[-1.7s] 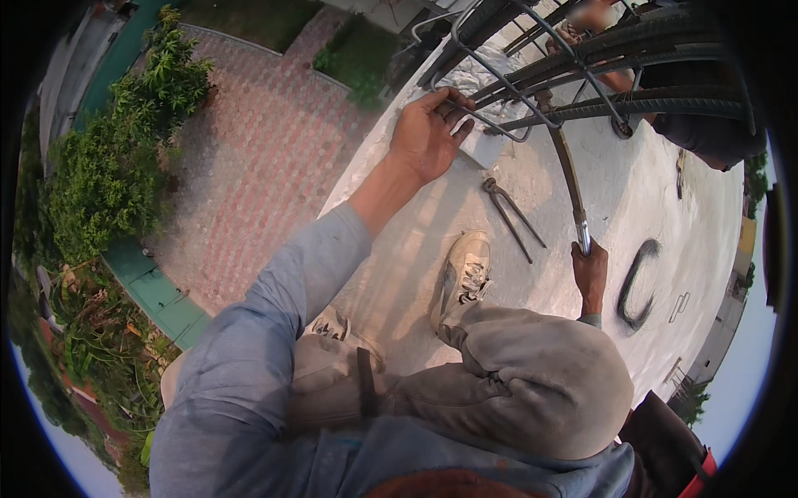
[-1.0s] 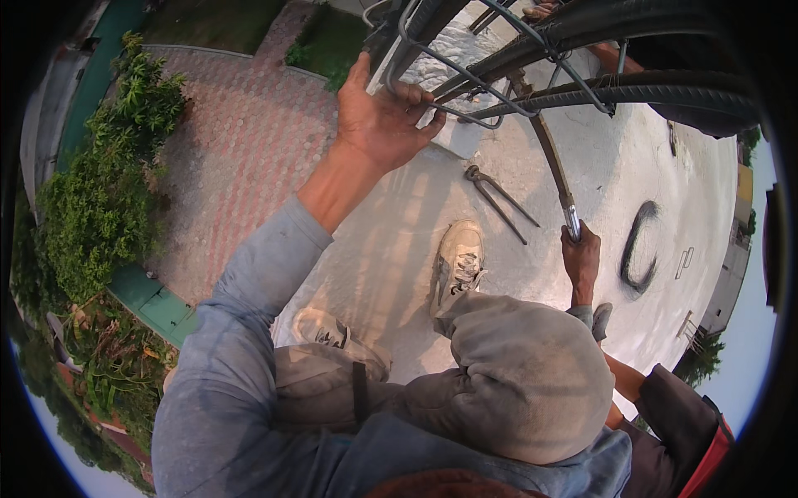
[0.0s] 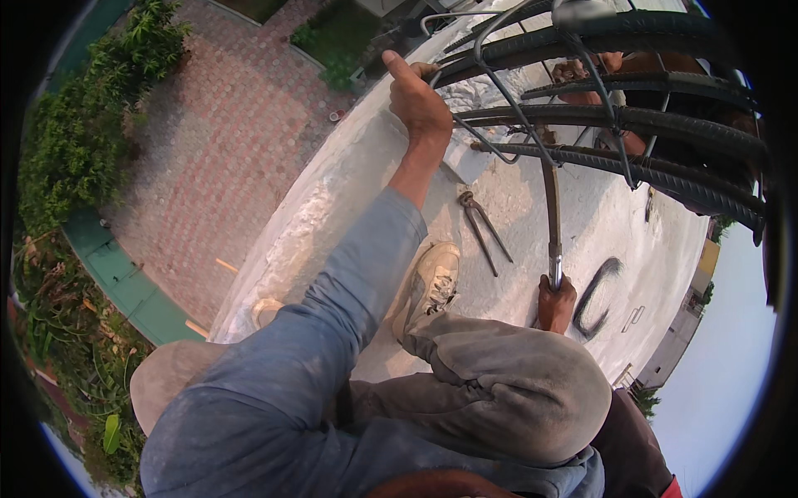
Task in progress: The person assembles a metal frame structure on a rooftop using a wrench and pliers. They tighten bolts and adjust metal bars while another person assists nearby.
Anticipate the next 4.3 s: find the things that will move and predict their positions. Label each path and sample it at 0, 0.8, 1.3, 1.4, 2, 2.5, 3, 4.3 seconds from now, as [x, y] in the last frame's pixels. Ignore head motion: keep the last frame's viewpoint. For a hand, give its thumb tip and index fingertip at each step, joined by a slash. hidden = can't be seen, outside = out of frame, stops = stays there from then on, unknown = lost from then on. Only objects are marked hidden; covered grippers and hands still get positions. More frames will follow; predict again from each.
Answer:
rebar bending wrench with chrome pipe handle: [555, 249] [554, 249] [547, 239] [550, 240] [562, 236] [559, 255] [556, 246] [529, 264]
rectangular steel rebar stirrup: [471, 132] [474, 135] [478, 138] [479, 139] [479, 139] [480, 140] [478, 138] [486, 143]
left hand: [384, 56]/[443, 76] [386, 62]/[447, 73] [379, 60]/[434, 70] [378, 61]/[434, 69] [379, 59]/[434, 68] [389, 54]/[436, 68] [384, 57]/[438, 69] [409, 86]/[443, 109]
right hand: [547, 279]/[550, 284] [543, 277]/[546, 283] [535, 259]/[540, 267] [538, 262]/[543, 271] [549, 258]/[556, 267] [546, 273]/[552, 283] [545, 267]/[551, 277] [519, 293]/[522, 300]

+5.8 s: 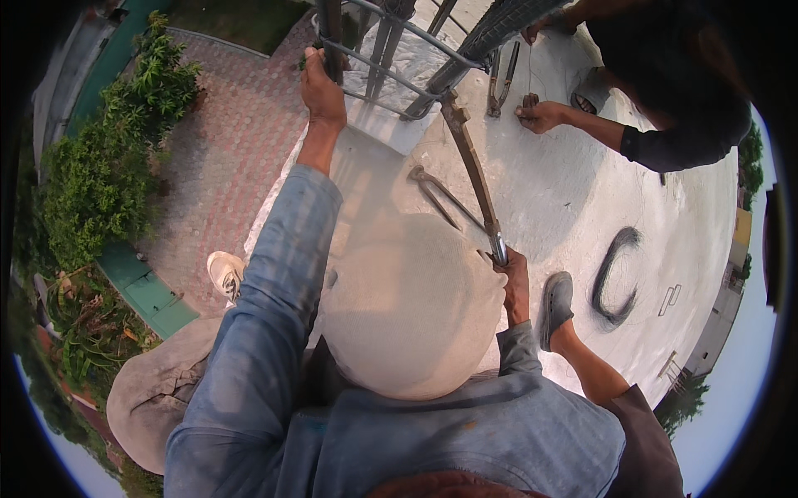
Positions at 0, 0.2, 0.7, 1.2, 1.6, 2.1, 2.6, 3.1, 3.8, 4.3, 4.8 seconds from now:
rebar bending wrench with chrome pipe handle: [493, 228] [474, 233] [438, 228] [447, 239] [467, 260] [412, 246] [407, 246] [370, 256] [288, 193] [284, 189] [280, 191]
left hand: [302, 50]/[340, 56] [302, 49]/[339, 55] [314, 45]/[348, 53] [333, 49]/[354, 53] [331, 49]/[358, 58] [322, 40]/[348, 42] [330, 31]/[341, 37] [336, 31]/[353, 42] [342, 35]/[365, 50] outside outside
right hand: [487, 256]/[491, 261] [473, 263]/[478, 268] [461, 260]/[471, 269] [467, 263]/[478, 274] [458, 286]/[472, 297] [398, 280]/[405, 295] [390, 280]/[396, 292] [347, 273]/[351, 295] [251, 207]/[249, 207] [240, 194]/[240, 209] [234, 197]/[234, 213]

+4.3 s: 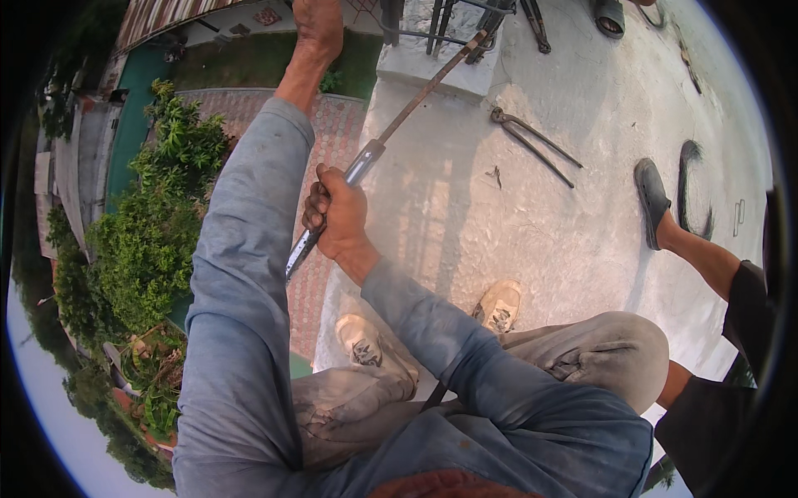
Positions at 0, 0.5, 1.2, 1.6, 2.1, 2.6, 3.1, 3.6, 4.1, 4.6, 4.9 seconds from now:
rebar bending wrench with chrome pipe handle: [372, 151] [368, 153] [377, 153] [361, 150] [369, 156] [426, 180] [418, 188] [260, 162] [219, 80] [218, 58] [236, 73]
rectangular steel rebar stirrup: [428, 35] [428, 35] [436, 43] [434, 44] [435, 39] [441, 41] [433, 47] [433, 45] [435, 44] [441, 43] [446, 45]
left hand: outside outside [403, 47]/[407, 38] [382, 47]/[400, 38] [380, 40]/[398, 32] [396, 59]/[411, 35] [393, 56]/[396, 41] [299, 103]/[304, 113] [285, 54]/[278, 48] [287, 40]/[282, 28] [299, 51]/[291, 47]
right hand: [322, 167]/[326, 183] [316, 171]/[319, 187] [328, 173]/[328, 189] [317, 174]/[316, 187] [325, 179]/[330, 193] [391, 220]/[409, 229] [393, 234]/[411, 243] [291, 209]/[296, 194] [410, 56]/[412, 40] [412, 44]/[411, 40] [413, 45]/[414, 41]

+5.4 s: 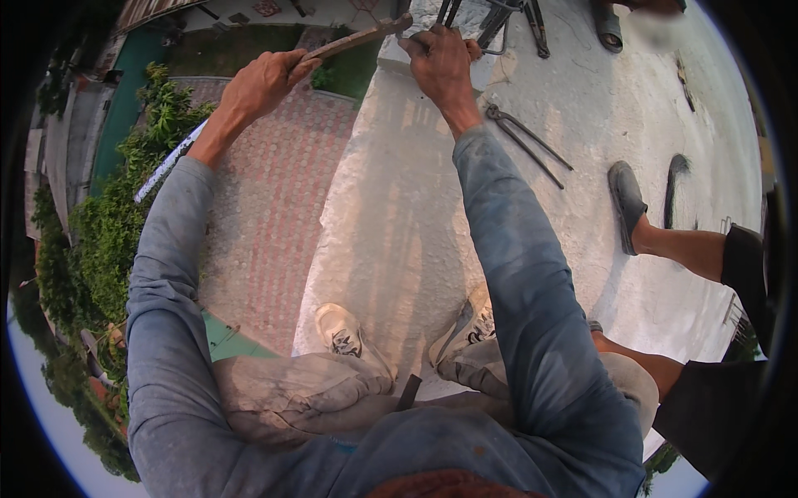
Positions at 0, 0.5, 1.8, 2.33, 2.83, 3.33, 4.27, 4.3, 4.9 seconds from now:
rebar bending wrench with chrome pipe handle: [249, 90] [281, 115] [417, 178] [392, 154] [363, 136] [357, 135] [398, 100] [399, 99] [411, 84]
rectangular steel rebar stirrup: [446, 44] [448, 51] [452, 44] [445, 36] [442, 32] [441, 31] stops
left hand: [315, 63]/[299, 68] [327, 90]/[306, 104] [411, 42]/[422, 32] [386, 31]/[402, 25] [385, 26]/[402, 22] [403, 23]/[400, 14] outside/[371, 5] [337, 1]/[371, 6] [331, 6]/[362, 6]
right hand: [406, 47]/[410, 46] [407, 57]/[407, 57] [384, 190]/[394, 210] [358, 165]/[365, 183] [323, 140]/[325, 152] [322, 140]/[320, 154] [294, 181]/[277, 181] [293, 188]/[275, 189] [298, 194]/[294, 200]

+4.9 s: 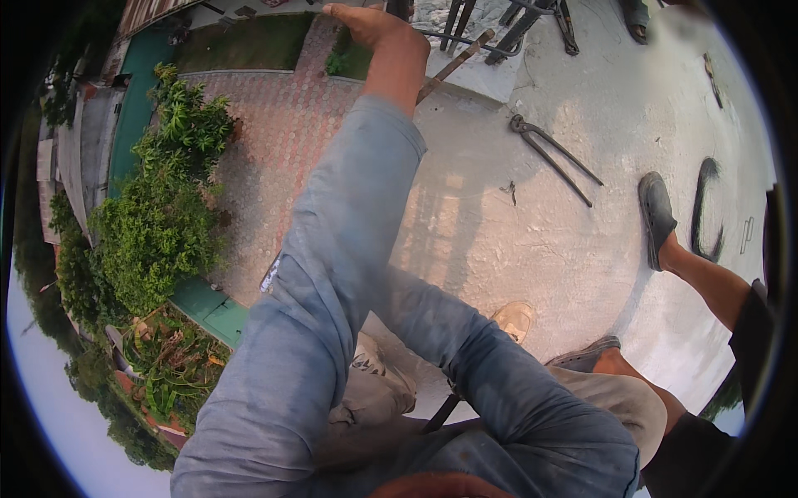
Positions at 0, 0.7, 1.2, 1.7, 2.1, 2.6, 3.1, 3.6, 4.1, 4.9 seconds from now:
rebar bending wrench with chrome pipe handle: [424, 91] [359, 156] [369, 143] [352, 120] [347, 110] [351, 117] [327, 149] [336, 144] [303, 132] [298, 102]
left hand: [321, 10]/[360, 3] [257, 274]/[290, 279] [276, 224]/[281, 232] [251, 192]/[253, 195] [245, 183]/[245, 183] [236, 200]/[242, 211] [250, 233]/[256, 242] [270, 231]/[277, 239] [206, 249]/[222, 245] [183, 225]/[193, 220]
right hand: [308, 220]/[304, 227] [318, 166]/[318, 173] unknown

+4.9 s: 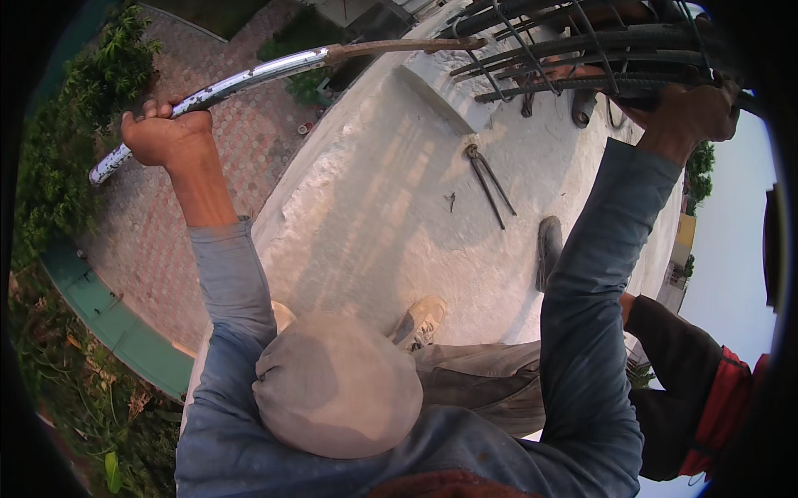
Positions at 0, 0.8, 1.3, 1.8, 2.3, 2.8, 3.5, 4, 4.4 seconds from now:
rebar bending wrench with chrome pipe handle: [322, 56] [313, 66] [350, 21] outside [484, 180] [475, 168] [471, 179] [484, 175] [452, 201]
rectangular steel rebar stirrup: [483, 70] [483, 70] [483, 70] [483, 70] [465, 54] [460, 64] [471, 72] [462, 66] [469, 72]
left hand: [131, 129]/[147, 125] [140, 137]/[153, 144] unknown

